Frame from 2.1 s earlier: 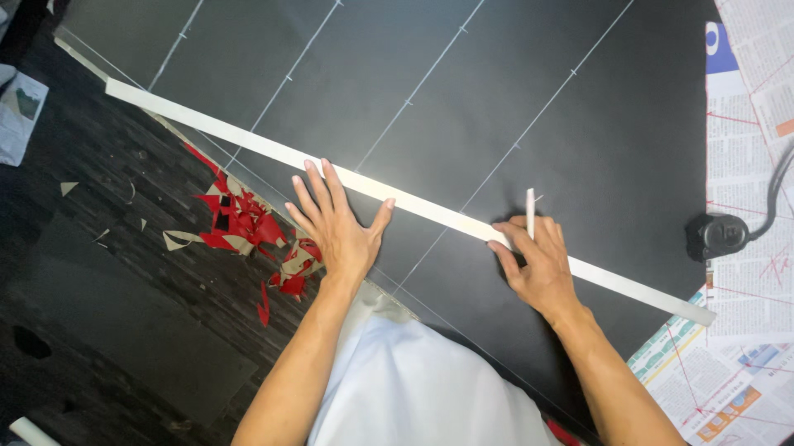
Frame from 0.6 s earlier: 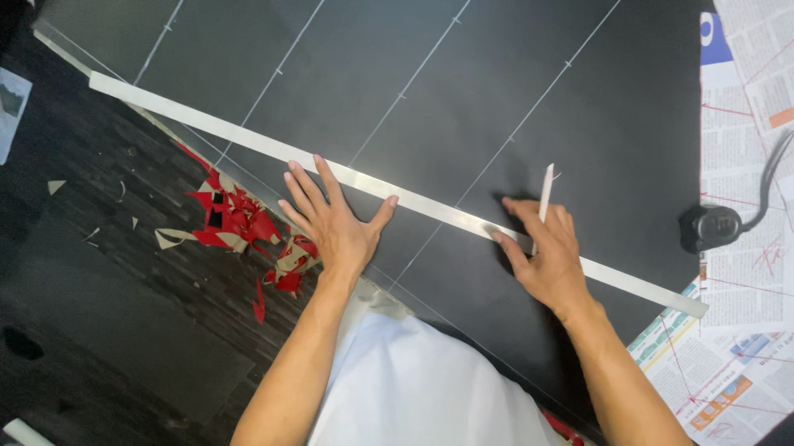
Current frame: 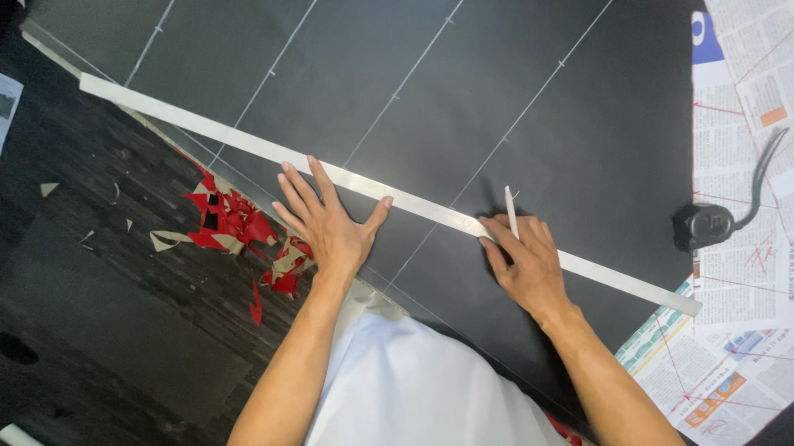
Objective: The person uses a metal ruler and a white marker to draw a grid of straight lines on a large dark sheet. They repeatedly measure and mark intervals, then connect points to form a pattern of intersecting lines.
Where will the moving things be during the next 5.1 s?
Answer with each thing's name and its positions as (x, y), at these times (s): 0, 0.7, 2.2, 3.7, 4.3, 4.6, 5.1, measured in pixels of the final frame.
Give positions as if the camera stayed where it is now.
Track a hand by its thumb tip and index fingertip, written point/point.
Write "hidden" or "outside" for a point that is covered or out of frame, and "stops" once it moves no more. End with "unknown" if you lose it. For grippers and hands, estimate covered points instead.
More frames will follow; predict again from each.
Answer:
long metal ruler: (391, 196) (392, 196) (377, 192) (395, 220) (393, 211) (398, 209) (400, 214)
white marker pencil: (511, 214) (516, 208) (380, 173) (501, 326) (513, 317) stops
left hand: (393, 203)/(309, 161) (392, 203)/(309, 162) (395, 206)/(309, 162) (378, 195)/(329, 127) (392, 208)/(326, 130) stops
right hand: (483, 242)/(483, 220) (483, 243)/(485, 215) (365, 176)/(359, 168) (457, 324)/(471, 306) (468, 317)/(487, 300) (476, 312)/(491, 299) (476, 311)/(492, 297)

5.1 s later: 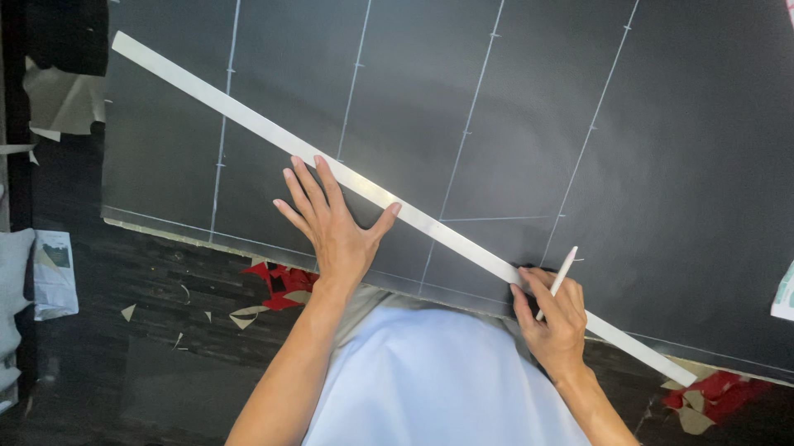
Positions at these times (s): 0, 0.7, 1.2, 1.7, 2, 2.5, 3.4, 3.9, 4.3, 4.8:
long metal ruler: (404, 212) (402, 209) (405, 212) (397, 211) (383, 201) (396, 215) (421, 220) (430, 215) stops
white marker pencil: (557, 282) (561, 276) (509, 244) (483, 239) (385, 171) (564, 275) (575, 204) (583, 196) (580, 190) (580, 198)
left hand: (400, 209)/(315, 158) (401, 209)/(316, 158) (402, 210)/(317, 161) (404, 210)/(320, 160) (405, 214)/(320, 159) (404, 218)/(327, 172) (369, 229)/(295, 204) (379, 217)/(302, 197) (383, 217)/(297, 202) (384, 218)/(298, 204)
right hand: (513, 288)/(522, 269) (515, 287)/(526, 261) (506, 250)/(492, 223) (479, 241)/(464, 229) (378, 171)/(367, 164) (529, 294)/(526, 269) (543, 252)/(547, 224) (547, 242)/(550, 218) stops

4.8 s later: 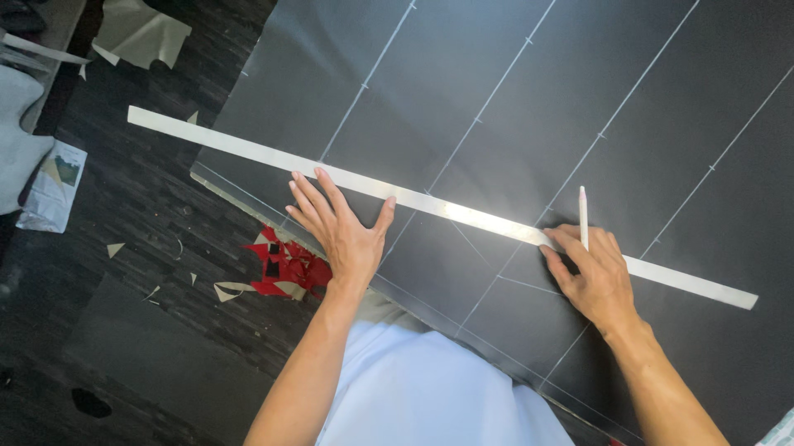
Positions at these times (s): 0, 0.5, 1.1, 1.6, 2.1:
white marker pencil: (583, 221) (588, 216) (589, 216) (479, 201) (472, 194)
left hand: (396, 201)/(316, 169) (408, 206)/(312, 171) (409, 205)/(313, 172) (413, 208)/(318, 175) (417, 209)/(320, 174)
right hand: (544, 251)/(550, 231) (544, 249)/(551, 226) (543, 251)/(551, 217) (473, 207)/(463, 200) (457, 198)/(451, 191)

